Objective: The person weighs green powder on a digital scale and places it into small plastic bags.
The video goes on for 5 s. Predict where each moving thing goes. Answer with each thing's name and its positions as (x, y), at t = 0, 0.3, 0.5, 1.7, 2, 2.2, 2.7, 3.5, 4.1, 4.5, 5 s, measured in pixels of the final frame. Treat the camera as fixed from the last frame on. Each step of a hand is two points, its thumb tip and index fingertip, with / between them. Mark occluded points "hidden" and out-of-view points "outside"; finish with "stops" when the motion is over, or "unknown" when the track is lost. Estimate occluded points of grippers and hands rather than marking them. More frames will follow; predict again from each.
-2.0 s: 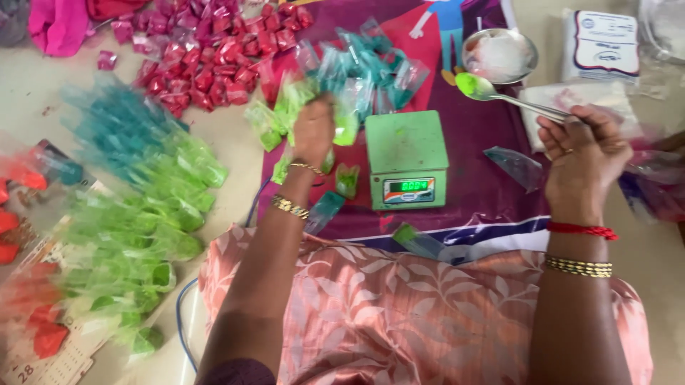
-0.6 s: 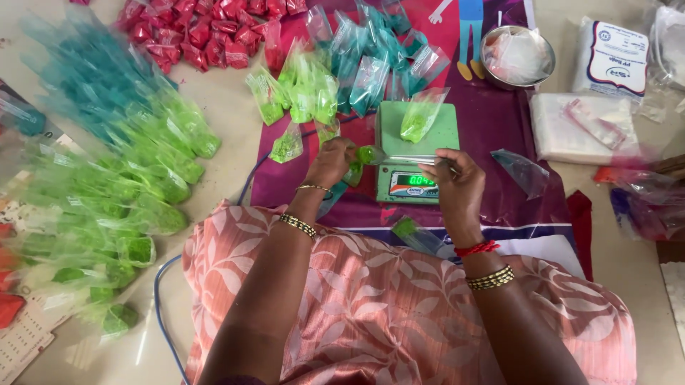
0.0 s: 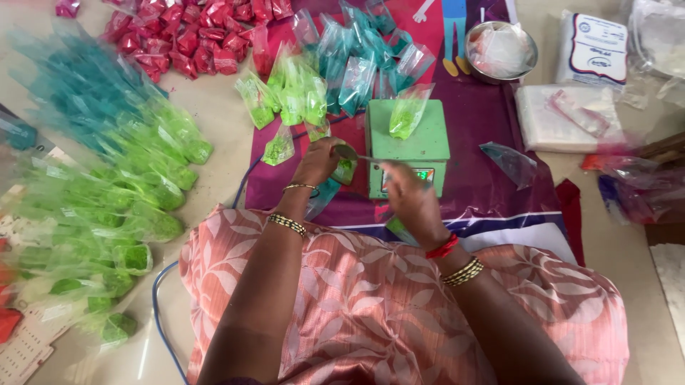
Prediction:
steel spoon: (372, 159) (449, 129) (485, 127) (428, 103) (444, 108) (446, 113) (470, 111) (397, 152) (376, 156) (501, 113) (539, 111)
clear bag of green powder: (407, 113) (407, 113) (407, 113) (407, 113) (407, 113) (411, 123) (414, 120) (409, 118) (409, 118) (409, 118) (418, 103)
left hand: (339, 153)/(343, 144) (339, 148)/(340, 140) (341, 147)/(341, 140) (359, 152)/(361, 143) (386, 157)/(388, 140) (402, 164)/(400, 140) (399, 163)/(402, 141) (337, 159)/(343, 148) (339, 157)/(342, 141) (345, 147)/(346, 135) (423, 106)/(425, 103)
right hand: (392, 178)/(382, 167) (490, 147)/(493, 138) (533, 150)/(533, 144) (452, 96)/(437, 83) (474, 104)/(472, 93) (468, 112)/(465, 101) (512, 109)/(510, 101) (431, 151)/(429, 144) (396, 177)/(389, 166) (548, 143)/(551, 133) (589, 140)/(594, 134)

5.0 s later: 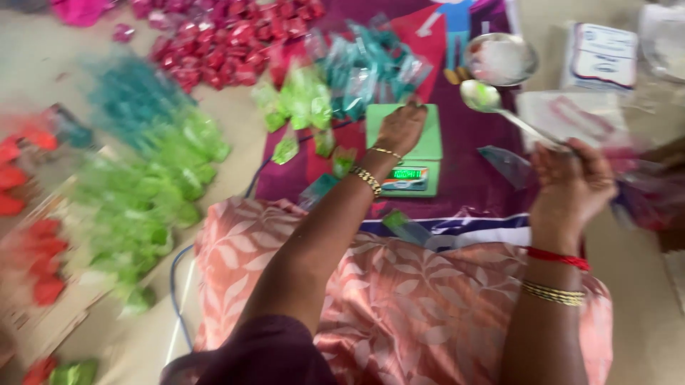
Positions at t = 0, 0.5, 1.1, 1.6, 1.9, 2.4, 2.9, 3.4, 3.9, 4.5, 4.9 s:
steel spoon: (516, 120) (488, 127) (483, 132) (493, 127) (495, 126) (497, 126) (499, 123) (502, 124) (476, 137) stops
clear bag of green powder: (410, 115) (266, 155) (213, 164) stops
clear bag of green powder: (324, 141) (324, 141) (324, 141) (322, 142) (321, 147) (324, 136) (366, 118) (398, 130) (396, 127) (396, 127) (391, 120)
left hand: (416, 119)/(418, 116) (244, 142)/(249, 139) (316, 140)/(315, 132) (313, 129)/(312, 128) (321, 141)/(316, 138) (325, 137)/(323, 130) (362, 107)/(360, 107) (393, 126)/(395, 114) (322, 155)/(322, 148) (330, 158)/(331, 151) (401, 133)/(401, 109)
right hand: (565, 147)/(569, 141) (534, 152)/(538, 144) (523, 154)/(527, 147) (541, 148)/(545, 143) (542, 148)/(546, 143) (545, 146)/(549, 141) (548, 144)/(549, 139) (549, 144)/(550, 139) (519, 153)/(521, 147) (523, 154)/(526, 148) (526, 156)/(529, 150)

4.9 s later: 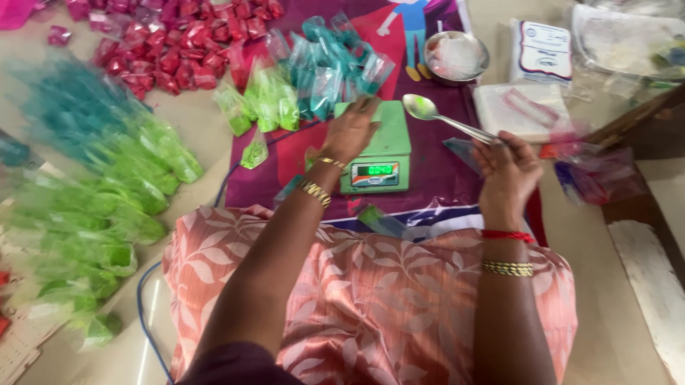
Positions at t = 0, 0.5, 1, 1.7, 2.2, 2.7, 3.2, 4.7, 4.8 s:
steel spoon: (454, 123) (451, 131) (445, 132) (452, 131) (472, 120) (468, 120) (458, 123) (466, 130) (464, 129)
clear bag of green powder: (367, 113) (238, 100) (183, 127) stops
clear bag of green powder: (234, 110) (236, 116) (237, 122) (232, 130) (368, 123) (375, 124) stops
clear bag with a little green powder: (254, 152) (254, 152) (254, 152) (254, 152) (254, 152) (231, 97) (224, 99) stops
left hand: (378, 126)/(377, 102) (249, 102)/(250, 102) (240, 108)/(231, 100) (221, 126)/(227, 106) (362, 106)/(375, 89) (282, 126)/(285, 120) (284, 171)/(273, 160) (273, 138)/(273, 143) (269, 125)/(270, 128)
right hand: (497, 142)/(500, 135) (496, 148)/(500, 140) (488, 145)/(489, 143) (498, 144)/(500, 138) (517, 138)/(520, 134) (513, 137)/(516, 132) (503, 139)/(506, 133) (512, 144)/(516, 139) (512, 144)/(515, 139)

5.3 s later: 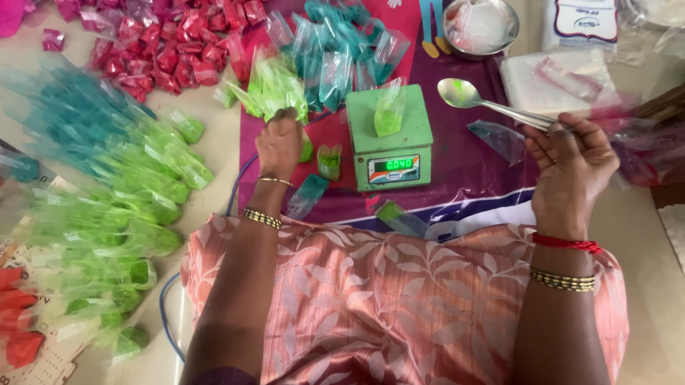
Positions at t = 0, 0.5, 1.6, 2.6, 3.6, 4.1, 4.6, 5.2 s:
steel spoon: (499, 107) (492, 105) (480, 112) (484, 100) (492, 97) (507, 97) (454, 91) (422, 80)
clear bag of green powder: (389, 111) (376, 114) (191, 131) stops
clear bag of green powder: (303, 145) (285, 147) (291, 148) (377, 103) (377, 103) (377, 103) (393, 110) (388, 102)
clear bag with a little green powder: (226, 94) (226, 94) (226, 94) (229, 77) (285, 130) (305, 132) stops
left hand: (301, 123)/(295, 119) (379, 107)/(378, 106) (278, 131)/(277, 118) (241, 88)/(235, 74) (272, 111)/(279, 110) (363, 82)/(365, 77) (382, 109)/(383, 85) (389, 109)/(386, 88)
right hand: (557, 125)/(560, 120) (552, 126)/(557, 117) (537, 128)/(543, 120) (543, 115)/(548, 108) (548, 110)/(550, 102) (565, 114)/(566, 106) (482, 100)/(485, 83) (447, 104)/(447, 84)

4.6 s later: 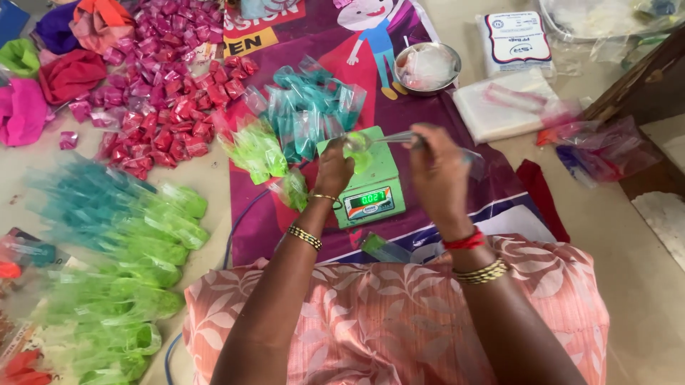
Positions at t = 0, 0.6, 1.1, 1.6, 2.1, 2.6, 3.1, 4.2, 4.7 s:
steel spoon: (392, 138) (359, 134) (362, 147) (363, 148) (376, 153) (395, 152) (398, 145) (408, 143) (422, 130)
clear bag of green powder: (360, 157) (352, 151) (352, 154) (354, 153) (358, 156) (360, 156) (359, 151) (366, 158) (328, 162)
left hand: (350, 158)/(346, 137) (355, 157)/(348, 140) (357, 158)/(348, 139) (355, 159)/(348, 134) (362, 163)/(357, 134) (360, 162)/(356, 138) (362, 159)/(353, 135) (358, 150)/(356, 133) (317, 153)/(317, 138)
right hand: (417, 141)/(415, 128) (384, 150)/(380, 134) (376, 161)/(373, 144) (375, 165)/(370, 147) (383, 152)/(383, 143) (427, 148)/(425, 141) (430, 146)/(427, 138) (439, 145)/(437, 137) (470, 135)/(475, 130)

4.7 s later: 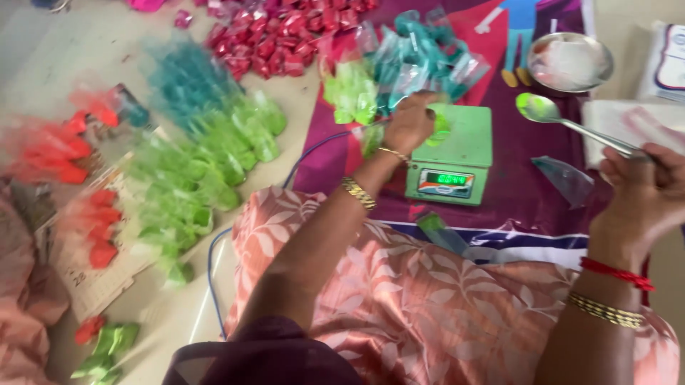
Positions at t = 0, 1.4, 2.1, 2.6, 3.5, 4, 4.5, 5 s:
steel spoon: (576, 127) (604, 126) (600, 124) (594, 129) (567, 149) (558, 142) (540, 136) (495, 138)
clear bag of green powder: (437, 125) (282, 116) stops
clear bag of green powder: hidden (374, 104) (445, 124) (463, 128) (463, 128) (462, 130) (467, 131) (459, 124)
left hand: (433, 111)/(440, 96) (375, 126)/(376, 124) (437, 112)/(437, 115) (401, 152)/(405, 144) (376, 163)/(372, 153) (462, 103)/(460, 99) (458, 120)/(462, 111) (463, 118)/(462, 101)
right hand: (636, 154)/(646, 151) (669, 150)/(669, 149) (665, 147)/(668, 145) (657, 154)/(662, 149) (625, 173)/(627, 168) (615, 165)/(618, 159) (589, 150)/(592, 144) (503, 160)/(499, 146)

